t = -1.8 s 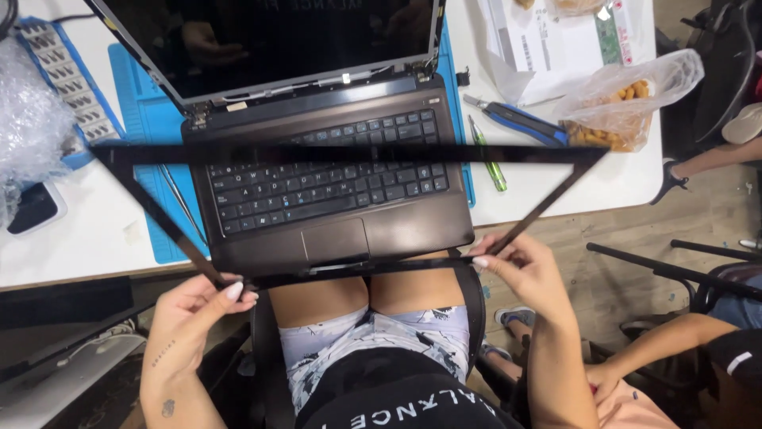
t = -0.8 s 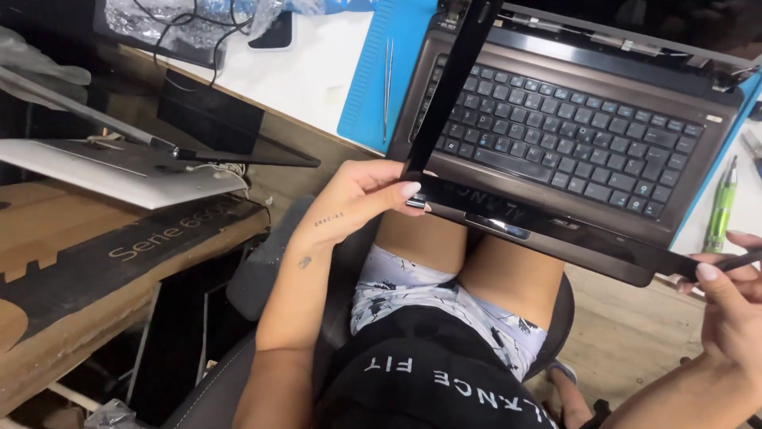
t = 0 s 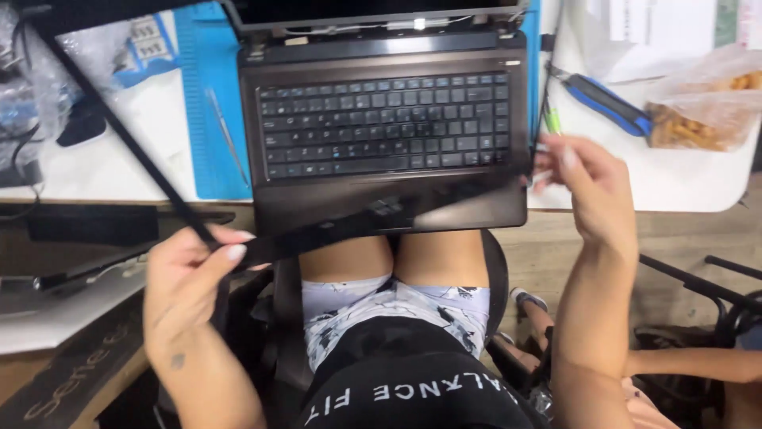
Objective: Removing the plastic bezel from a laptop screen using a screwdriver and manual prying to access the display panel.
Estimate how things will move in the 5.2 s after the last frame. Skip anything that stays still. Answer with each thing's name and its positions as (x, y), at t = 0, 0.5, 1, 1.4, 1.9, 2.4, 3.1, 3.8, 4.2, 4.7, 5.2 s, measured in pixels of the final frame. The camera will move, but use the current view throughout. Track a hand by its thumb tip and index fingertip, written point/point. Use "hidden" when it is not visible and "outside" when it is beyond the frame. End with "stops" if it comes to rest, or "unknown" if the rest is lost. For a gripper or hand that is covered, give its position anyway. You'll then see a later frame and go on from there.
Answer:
black plastic screen bezel: (383, 209) (323, 172) (347, 168) (370, 178) (358, 192) (359, 213) (354, 216) (357, 222) (358, 230) (400, 338) (412, 259)
small black hinge cover: (547, 43) (547, 46) (590, 141) (541, 162) (565, 196) (571, 214) (567, 207) (590, 210) (611, 217) (687, 273) (666, 238)
left hand: (238, 246)/(239, 236) (179, 259)/(181, 246) (195, 250)/(193, 236) (224, 232)/(223, 224) (218, 239)/(216, 231) (209, 248)/(210, 242) (208, 249)/(209, 241) (212, 254)/(219, 247) (200, 264)/(206, 254) (179, 319)/(190, 203) outside/(83, 212)
right hand: (562, 152)/(544, 141) (553, 29)/(560, 43) (590, 142)/(602, 145) (546, 166)/(561, 174) (557, 205)/(592, 190) (576, 211)/(599, 217) (563, 216)/(580, 193) (606, 223)/(602, 202) (619, 236)/(628, 222) (647, 303)/(664, 286) (760, 296)/outside

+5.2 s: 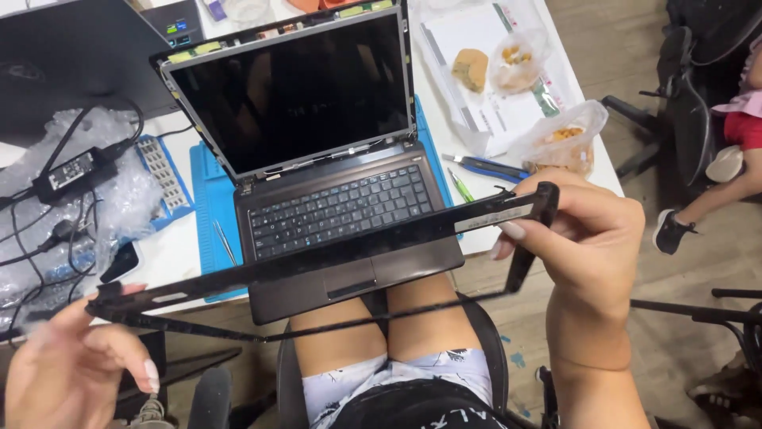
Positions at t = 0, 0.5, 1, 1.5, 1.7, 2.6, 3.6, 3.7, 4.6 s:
black plastic screen bezel: (327, 255) (345, 279) (339, 274) (357, 285) (357, 290) (363, 293) (360, 298) (359, 300) (344, 311)
small black hinge cover: (509, 230) (508, 221) (506, 213) (473, 261) (470, 275) (470, 276) (466, 278) (463, 279) (455, 296)
left hand: (51, 316)/(137, 287) (163, 319)/(166, 321) (196, 283)/(204, 311) (232, 281)/(236, 314) (240, 285)/(239, 318) (251, 287)/(251, 321) (271, 277)/(260, 278) (350, 280)/(358, 287) (432, 288)/(430, 286)
right hand: (500, 224)/(511, 228) (492, 260)/(496, 257) (504, 232)/(510, 210) (476, 255)/(473, 256) (476, 271)/(475, 276) (474, 268)/(482, 279) (467, 264)/(483, 282) (464, 265)/(479, 282) (461, 292)/(460, 288)

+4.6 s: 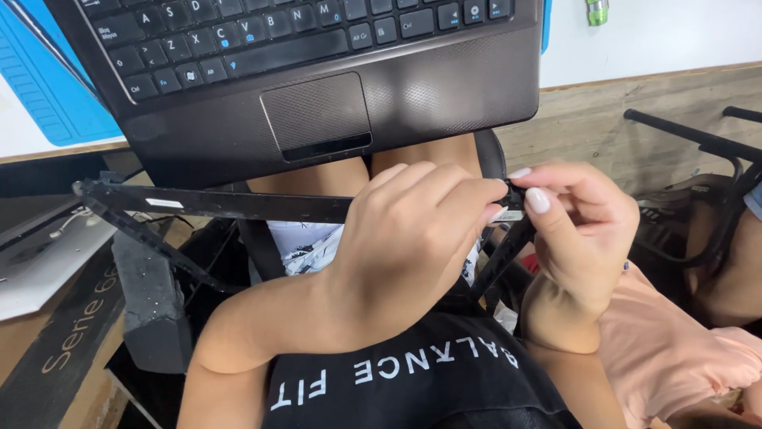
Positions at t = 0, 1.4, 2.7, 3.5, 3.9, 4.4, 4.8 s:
black plastic screen bezel: (316, 210) (310, 200) (311, 195) (309, 195) (309, 195) (313, 192) (318, 189)
left hand: (492, 200)/(491, 198) (491, 208)/(485, 202) (465, 204)/(484, 199) (462, 206)/(484, 196) (470, 204)/(482, 197) (479, 204)/(483, 200) (508, 213)/(490, 191)
right hand: (530, 189)/(525, 177) (520, 195)/(519, 193) (523, 185)/(526, 184) (525, 192)/(531, 189) (523, 184)/(530, 182) (523, 184)/(530, 184) (525, 187)/(530, 188)

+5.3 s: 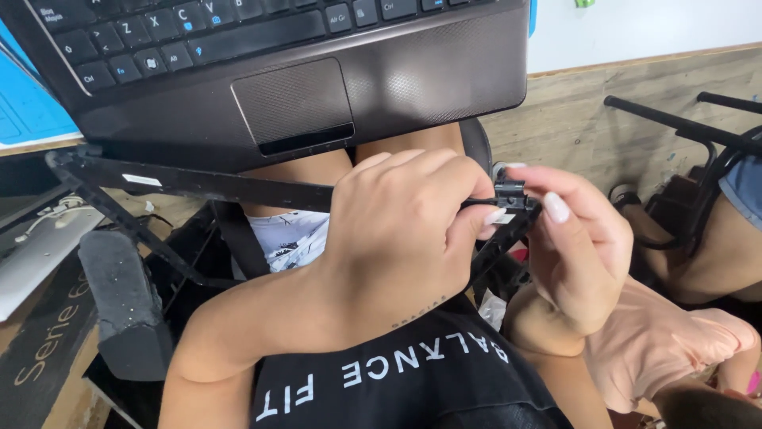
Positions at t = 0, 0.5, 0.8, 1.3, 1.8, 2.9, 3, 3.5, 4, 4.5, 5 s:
black plastic screen bezel: (304, 198) (297, 206) (297, 204) (304, 186) (300, 184) (298, 189) (299, 190) (296, 194) (294, 192) (291, 190) (288, 188)
small black hinge cover: (510, 191) (506, 193) (507, 194) (509, 200) (509, 196) (508, 196) (506, 195) (501, 192) (500, 191) (498, 191) (493, 191)
left hand: (490, 209)/(471, 210) (479, 212)/(465, 213) (480, 214)/(467, 215) (493, 205)/(480, 214) (494, 205)/(482, 213) (484, 207)/(473, 211) (483, 204)/(473, 211) (479, 214)/(468, 208) (476, 208)/(464, 210) (478, 205)/(461, 203) (470, 216)/(458, 205)
right hand: (554, 201)/(518, 172) (541, 206)/(512, 178) (550, 210)/(519, 176) (505, 234)/(520, 173) (510, 224)/(519, 164) (518, 214)/(517, 166) (513, 212)/(517, 165) (517, 217)/(509, 157) (532, 219)/(506, 155) (552, 207)/(502, 177) (540, 206)/(504, 169)

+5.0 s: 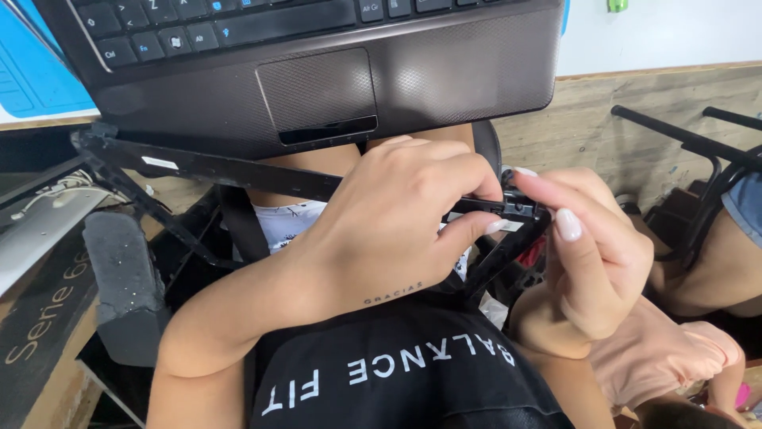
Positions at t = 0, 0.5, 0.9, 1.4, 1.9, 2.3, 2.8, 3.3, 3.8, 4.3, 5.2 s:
black plastic screen bezel: (310, 184) (308, 186) (312, 189) (305, 191) (310, 183) (299, 166) (290, 49) (296, 154) (306, 177) stops
small black hinge cover: (516, 198) (515, 205) (519, 207) (529, 208) (515, 171) (509, 147) (580, 28) (491, 102) (496, 151) (508, 157) (505, 164)
left hand: (492, 222)/(481, 211) (490, 228)/(490, 209) (499, 229)/(489, 216) (501, 222)/(493, 233) (488, 194)/(489, 189) (483, 171)/(479, 165) (545, 68)/(552, 57) (467, 129)/(472, 112) (471, 169)/(485, 155) (486, 177)/(490, 171) (474, 175)/(482, 176)
right hand: (565, 217)/(527, 177) (535, 212)/(526, 185) (522, 216)/(529, 189) (519, 219)/(515, 187) (516, 170)/(499, 156) (515, 160)/(501, 116) (583, 42)/(556, 57) (496, 106)/(483, 124) (506, 152)/(494, 176) (510, 168)/(507, 184) (497, 178)/(493, 149)

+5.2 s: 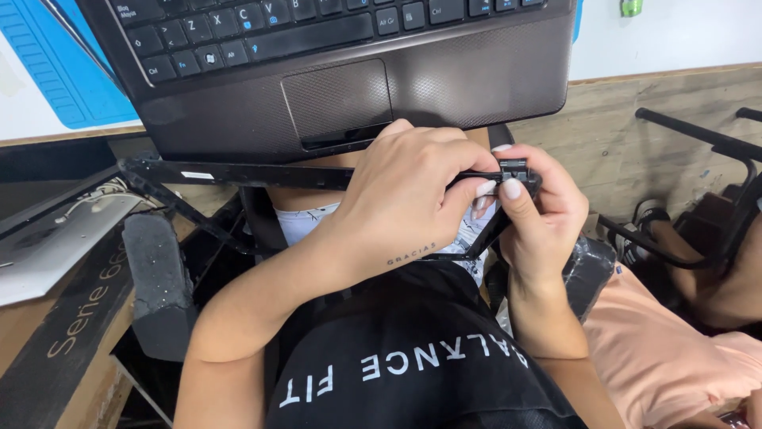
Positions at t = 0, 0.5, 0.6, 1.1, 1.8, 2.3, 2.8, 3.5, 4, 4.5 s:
small black hinge cover: (513, 168) (512, 167) (513, 167) (509, 172) (511, 171) (516, 181) stops
left hand: (481, 178)/(489, 180) (473, 182)/(490, 180) (477, 189)/(491, 179) (483, 195)/(488, 182) (483, 196)/(488, 179) (481, 189)/(487, 190) (489, 203)/(487, 188) (471, 187)/(481, 195) (489, 200)/(487, 194) (491, 207)/(490, 187)
right hand: (504, 181)/(502, 153) (506, 181)/(498, 155) (506, 181)/(500, 156) (506, 183)/(502, 161) (507, 176)/(506, 160) (520, 196)/(509, 167) (521, 195)/(510, 168) (517, 199)/(521, 174) (517, 198)/(521, 177) (518, 192)/(519, 173)

